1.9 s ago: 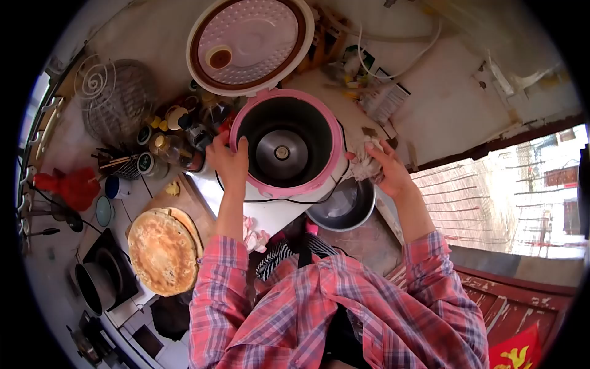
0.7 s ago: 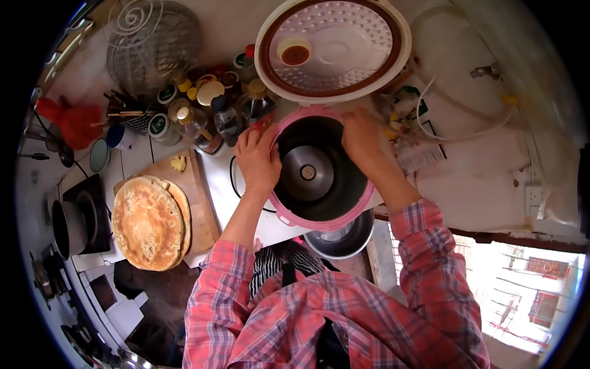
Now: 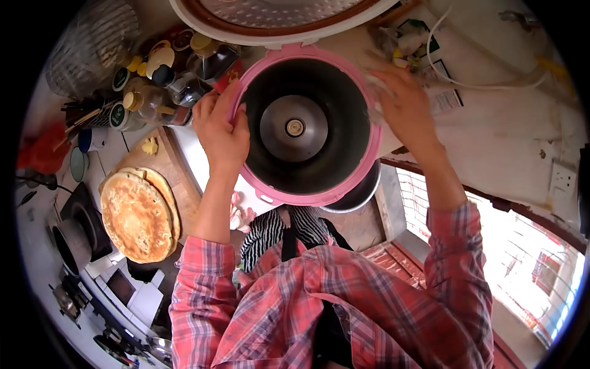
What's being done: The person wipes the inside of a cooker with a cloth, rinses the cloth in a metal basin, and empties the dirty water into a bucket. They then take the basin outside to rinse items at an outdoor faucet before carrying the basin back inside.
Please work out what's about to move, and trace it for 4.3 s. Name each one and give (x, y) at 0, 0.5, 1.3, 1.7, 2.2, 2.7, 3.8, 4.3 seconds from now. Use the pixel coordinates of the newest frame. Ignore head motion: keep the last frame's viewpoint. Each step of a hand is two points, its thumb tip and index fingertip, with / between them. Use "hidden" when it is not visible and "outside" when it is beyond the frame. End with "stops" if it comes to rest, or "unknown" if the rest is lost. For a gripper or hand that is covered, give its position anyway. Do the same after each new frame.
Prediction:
grayish-white cleaning cloth: (374, 100) (400, 186) (345, 170) (337, 169) (336, 177) (345, 180) (347, 176) (348, 181)
pink and white rice cooker: (304, 126) (300, 124) (288, 130) stops
left hand: (239, 109)/(238, 82) (247, 106)/(242, 82) (351, 199)/(347, 193) (329, 176)/(323, 173) (328, 168)/(336, 167) (345, 167)/(341, 167) (345, 172)/(350, 172) (348, 181)/(348, 179)
right hand: (385, 93)/(379, 73) (413, 190)/(414, 176) (360, 173)/(361, 163) (350, 165)/(353, 162) (337, 171)/(333, 169) (343, 163)/(345, 166) (347, 173)/(344, 173) (349, 175)/(345, 180)

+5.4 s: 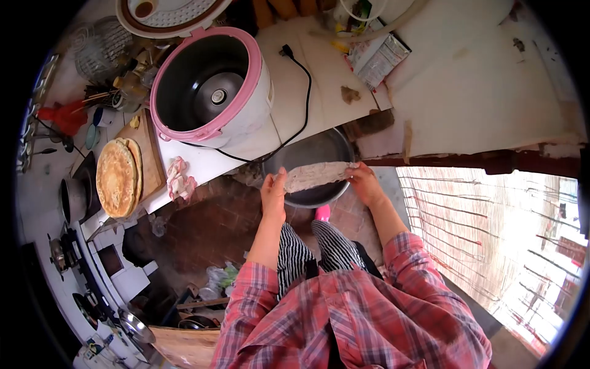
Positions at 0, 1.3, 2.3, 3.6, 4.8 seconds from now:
grayish-white cleaning cloth: (316, 175) (280, 117) (212, 123) (197, 126) (185, 119)
pink and white rice cooker: (212, 90) (212, 90) (218, 91) (209, 90) (199, 87)
left hand: (282, 170)/(281, 178) (194, 145)/(187, 146) (162, 104)/(158, 112) stops
right hand: (349, 170)/(353, 167) (287, 91)/(287, 79) (216, 128)/(221, 130) (182, 122)/(188, 125) (190, 126)/(191, 128)

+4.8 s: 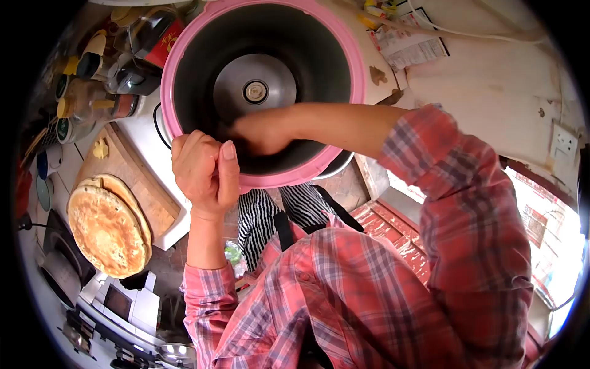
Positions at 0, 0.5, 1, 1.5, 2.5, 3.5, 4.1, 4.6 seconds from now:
grayish-white cleaning cloth: (227, 136) (315, 87) (200, 96) (258, 137) (244, 99) (242, 67) (218, 136) (219, 55)
left hand: (229, 139)/(224, 158) (230, 138)/(225, 159) (229, 142)/(223, 161) (232, 139)/(227, 159) (169, 157)/(183, 150) (174, 109)/(184, 103) (201, 122)/(201, 136) (199, 126)/(198, 139)
right hand: (247, 149)/(240, 147) (306, 123)/(305, 119) (204, 66)/(199, 69) (290, 145)/(289, 142) (287, 90)/(244, 64) (251, 53)/(239, 61) (221, 151)/(214, 141) (207, 77)/(209, 75)

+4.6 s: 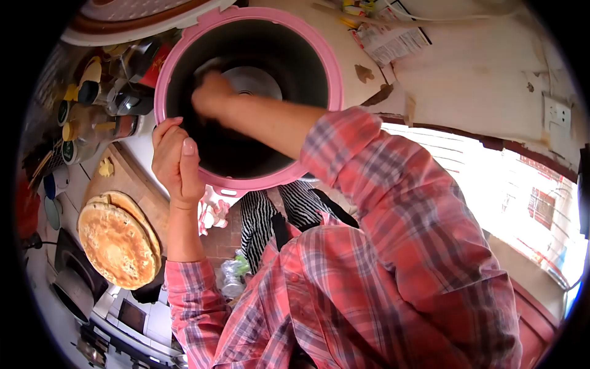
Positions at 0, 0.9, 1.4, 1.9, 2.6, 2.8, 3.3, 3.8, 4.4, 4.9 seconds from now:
grayish-white cleaning cloth: (206, 72) (221, 150) (284, 100) (281, 143) (282, 137) (283, 136) (236, 151) (205, 107) (215, 68) (285, 88)
pink and white rice cooker: (248, 99) (250, 99) (251, 101) (257, 104) (260, 103) (260, 102) (261, 102) (261, 100) stops
left hand: (191, 139)/(192, 150) (191, 137)/(192, 151) (194, 136)/(195, 153) (201, 140)/(197, 154) stops
right hand: (197, 94)/(200, 92) (248, 158)/(245, 157) (292, 140)/(289, 136) (285, 147)/(288, 139) (220, 157)/(226, 153) (293, 132)/(294, 127) (208, 137)/(207, 135) (198, 118)/(200, 121) (255, 62)/(244, 58) (294, 127)/(294, 123)

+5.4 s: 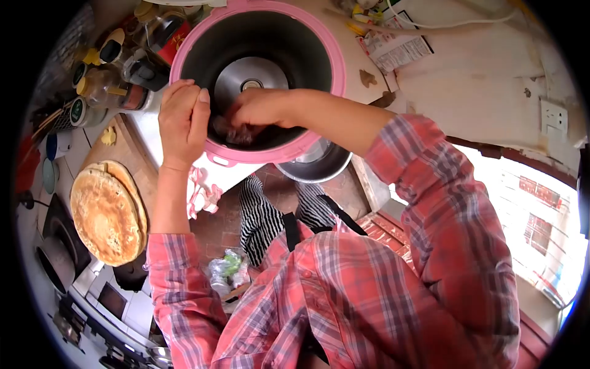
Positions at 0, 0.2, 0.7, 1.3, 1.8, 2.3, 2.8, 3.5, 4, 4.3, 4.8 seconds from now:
grayish-white cleaning cloth: (234, 130) (293, 116) (373, 146) (308, 139) (306, 146) (311, 137) (300, 149) (297, 148) (299, 146) (306, 152) (314, 149)
pink and white rice cooker: (257, 83) (249, 81) (222, 108) stops
left hand: (205, 92)/(200, 104) (197, 104)/(210, 105) (356, 148)/(355, 144) (300, 147)/(292, 145) (295, 142)/(296, 135) (302, 141)/(299, 141) (289, 146)/(292, 143) (292, 142)/(283, 142) (286, 142)/(287, 139) (292, 147)/(297, 144) (312, 148)/(315, 150)
right hand: (231, 129)/(228, 130) (325, 93)/(292, 93) (390, 138)/(373, 135) (316, 132)/(316, 124) (309, 145)/(306, 145) (312, 132)/(312, 130) (303, 156)/(304, 153) (296, 139)/(294, 135) (299, 143)/(297, 139) (307, 153)/(310, 147) (316, 144)/(308, 145)

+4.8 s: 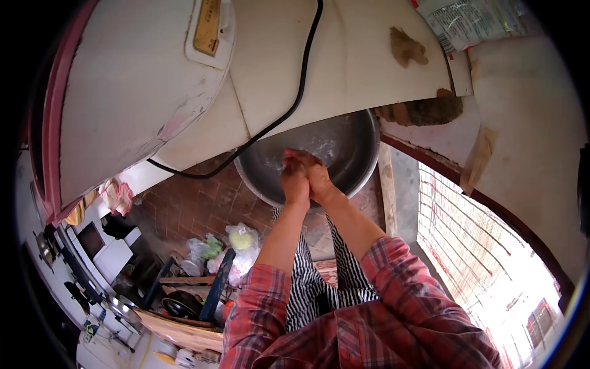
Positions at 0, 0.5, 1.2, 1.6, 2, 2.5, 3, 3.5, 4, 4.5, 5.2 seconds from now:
grayish-white cleaning cloth: (297, 162) (315, 180) (340, 233) (372, 227) (354, 237) (376, 285) (420, 299) outside hidden (80, 105) (73, 98)
pink and white rice cooker: (127, 88) (127, 88) (127, 88) (127, 88) (127, 88) (127, 88) (127, 88) (127, 88) (174, 36) (187, 47) (186, 51)
left hand: (297, 159)/(304, 163) (313, 170)/(309, 168) (319, 206)/(317, 201) (342, 232)/(339, 228) (370, 269)/(351, 240) (372, 293)/(361, 256) (350, 321)/(352, 303) unknown
right hand: (298, 155)/(287, 154) (308, 158)/(293, 163) (335, 247)/(334, 212) (383, 232)/(381, 209) (397, 235)/(385, 229) (400, 289)/(396, 263) (466, 257)/(465, 247) (528, 350)/(340, 342) unknown

